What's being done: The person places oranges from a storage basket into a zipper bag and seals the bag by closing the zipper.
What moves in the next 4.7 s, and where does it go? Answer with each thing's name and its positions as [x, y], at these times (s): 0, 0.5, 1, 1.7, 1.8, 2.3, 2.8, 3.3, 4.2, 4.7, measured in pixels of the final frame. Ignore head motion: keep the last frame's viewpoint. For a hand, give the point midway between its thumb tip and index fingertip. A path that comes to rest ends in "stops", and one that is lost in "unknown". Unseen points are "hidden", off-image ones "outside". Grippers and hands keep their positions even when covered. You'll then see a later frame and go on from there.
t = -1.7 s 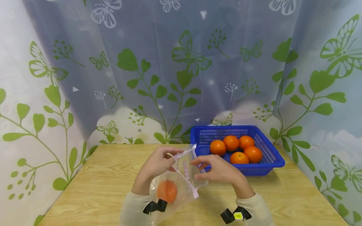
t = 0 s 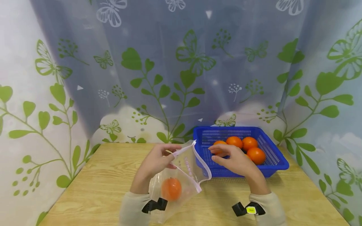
clear zipper bag: [179, 180] [182, 181] [183, 183] stops
left hand: [179, 150] [183, 152] [184, 155] [183, 157] [183, 158] [183, 157] [184, 156] stops
right hand: [209, 151] [215, 146] [218, 145] [220, 145] [221, 145] [222, 143] [224, 144] [228, 145] [232, 153] [233, 155]

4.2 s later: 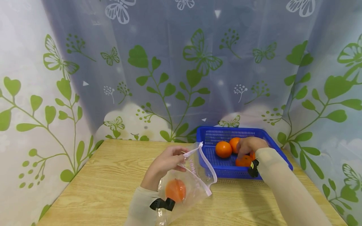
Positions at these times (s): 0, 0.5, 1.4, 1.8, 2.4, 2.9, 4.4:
clear zipper bag: [187, 182] [187, 182] [187, 182] [186, 181] [174, 167] [176, 169] [177, 175]
orange: [176, 190] [176, 190] [176, 190] [176, 190] [167, 180] [165, 184] [166, 185]
orange: [244, 161] [244, 161] [243, 161] [244, 160] [244, 157] [236, 144] [193, 161]
left hand: [188, 153] [188, 153] [189, 153] [187, 153] [170, 141] [173, 145] [178, 147]
right hand: [235, 154] [236, 156] [236, 158] [236, 158] [235, 153] [228, 141] [188, 161]

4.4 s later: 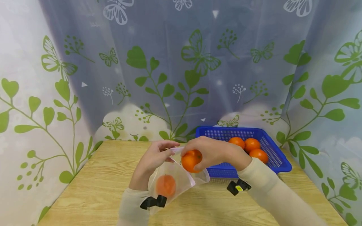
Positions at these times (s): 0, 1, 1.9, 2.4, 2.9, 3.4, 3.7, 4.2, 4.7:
clear zipper bag: [176, 175] [177, 174] [177, 174] [177, 176] [179, 177] [180, 176] [178, 171] [177, 156] [177, 151]
orange: [166, 186] [167, 185] [166, 185] [165, 186] [165, 187] [165, 186] [164, 185] [167, 173] [172, 168]
orange: [192, 161] [187, 165] [184, 176] [183, 178] [184, 180] [184, 180] [182, 178] [180, 163] [178, 170]
left hand: [177, 147] [180, 147] [179, 147] [180, 150] [180, 153] [176, 151] [173, 147] [163, 133] [159, 128]
right hand: [188, 161] [182, 164] [185, 165] [186, 160] [187, 160] [195, 156] [198, 159] [194, 138] [194, 129]

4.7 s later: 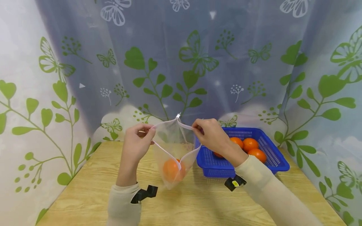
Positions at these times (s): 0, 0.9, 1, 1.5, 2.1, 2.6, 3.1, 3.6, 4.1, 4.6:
clear zipper bag: [175, 151] [177, 161] [177, 163] [184, 166] [187, 167] stops
orange: [170, 169] [162, 171] [164, 172] [166, 173] hidden hidden hidden [157, 169] stops
orange: [176, 171] [168, 181] [169, 182] [171, 184] [174, 185] stops
left hand: [157, 129] [172, 139] [176, 142] [185, 147] [190, 148] [192, 147] stops
right hand: [192, 129] [192, 141] [192, 142] [198, 146] [203, 138] [213, 134] [217, 136] [218, 138] [219, 142] [217, 145]

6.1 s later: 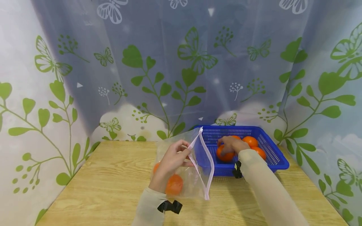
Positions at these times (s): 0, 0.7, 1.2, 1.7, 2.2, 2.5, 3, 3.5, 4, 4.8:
orange: [225, 153] [221, 146] [219, 144] [219, 146] [220, 147] [220, 148] [222, 151] stops
right hand: [217, 149] [215, 142] [214, 140] [215, 142] [217, 143] [217, 143] [220, 146] stops

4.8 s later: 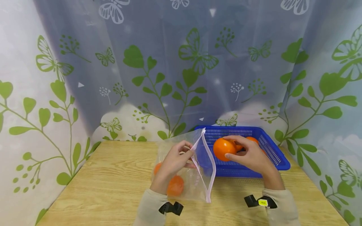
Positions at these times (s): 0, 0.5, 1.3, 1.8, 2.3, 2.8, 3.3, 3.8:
orange: [224, 149] [221, 151] [215, 153] [210, 154] [207, 154] [205, 153] [204, 154] [202, 158]
right hand: [222, 146] [218, 147] [212, 150] [208, 151] [204, 150] [202, 151] [202, 152] [199, 155]

